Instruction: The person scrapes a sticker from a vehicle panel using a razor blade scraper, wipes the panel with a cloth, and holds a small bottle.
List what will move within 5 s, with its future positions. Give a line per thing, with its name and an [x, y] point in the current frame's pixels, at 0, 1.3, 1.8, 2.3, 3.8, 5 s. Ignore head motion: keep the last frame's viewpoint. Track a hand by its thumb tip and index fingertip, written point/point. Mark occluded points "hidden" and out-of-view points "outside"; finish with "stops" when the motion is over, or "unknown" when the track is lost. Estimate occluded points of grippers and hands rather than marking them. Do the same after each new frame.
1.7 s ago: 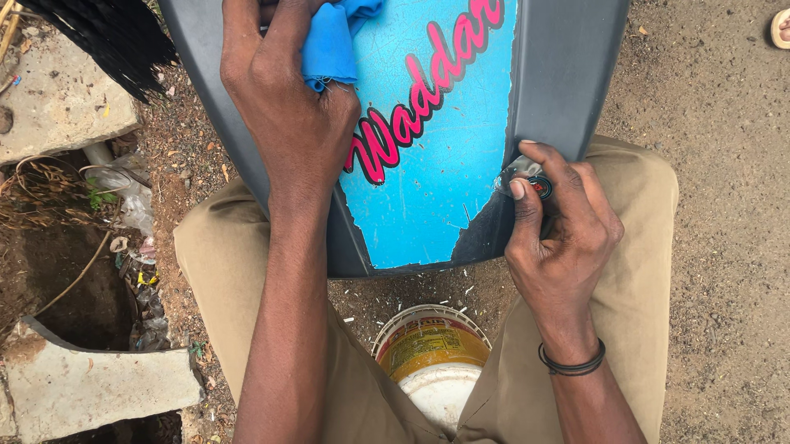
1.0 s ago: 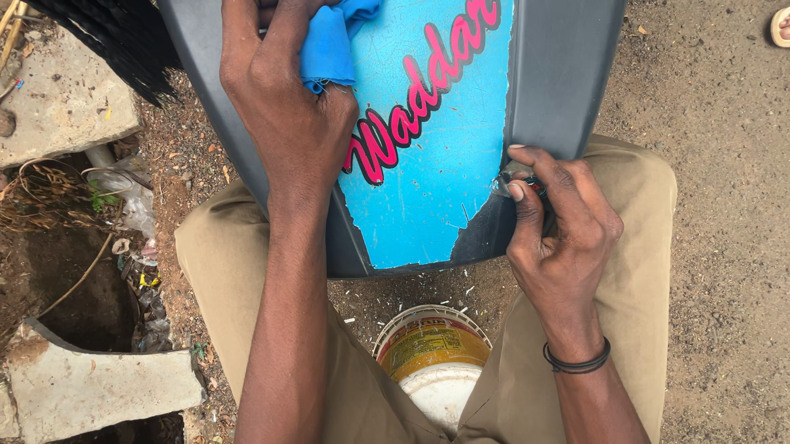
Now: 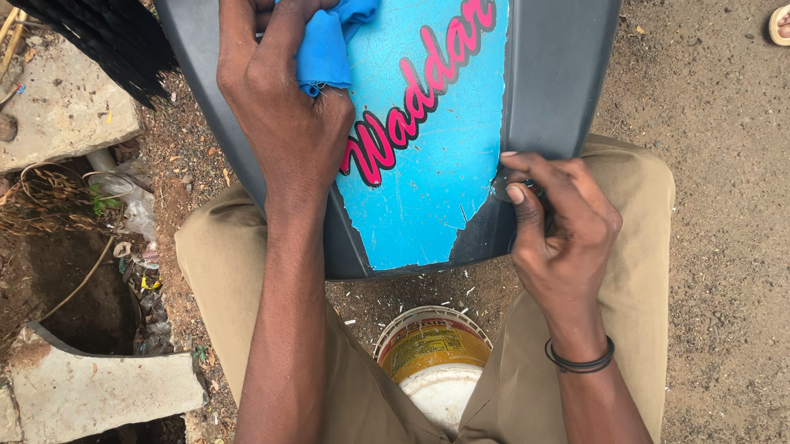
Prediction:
blue cloth: [328, 43] [343, 37] [372, 19] outside outside outside
razor blade scraper: [512, 184] [517, 182] [527, 179] [514, 180] [475, 330] [463, 323]
left hand: [318, 29]/outside [362, 36]/outside unknown
right hand: [515, 184]/[511, 158] [512, 178]/[513, 149] [518, 176]/[525, 150] [507, 177]/[508, 152] [444, 329]/[463, 320] [442, 326]/[449, 307]

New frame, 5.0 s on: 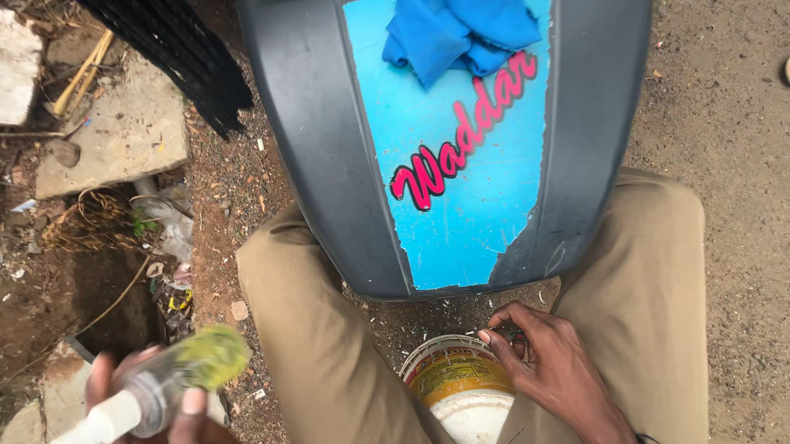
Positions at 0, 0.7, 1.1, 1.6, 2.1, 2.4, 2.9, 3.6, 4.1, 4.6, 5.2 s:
razor blade scraper: [509, 335] [522, 342] hidden hidden hidden [694, 284] [619, 321] [574, 322] stops
small clear spray bottle: [170, 380] [475, 350] [526, 345] [542, 335] [528, 342] [517, 342] [537, 333] [544, 331] [515, 360] [506, 398] [513, 392]
left hand: [202, 377]/[126, 361] [521, 364]/[464, 264] [559, 355]/[554, 278] [573, 336]/[571, 276] [554, 343]/[547, 287] [544, 346]/[547, 293] [579, 347]/[573, 290] [566, 339]/[588, 299] [541, 362]/[549, 327] [545, 387]/[545, 381] [550, 387]/[553, 376]
right hand: [488, 337]/[494, 319] [505, 343]/[508, 323] [512, 362]/[517, 316] [524, 353]/[525, 323] [525, 332]/[532, 313] [642, 288]/[686, 235] [581, 314]/[595, 300] [553, 321]/[552, 302] [532, 314]/[546, 302] stops

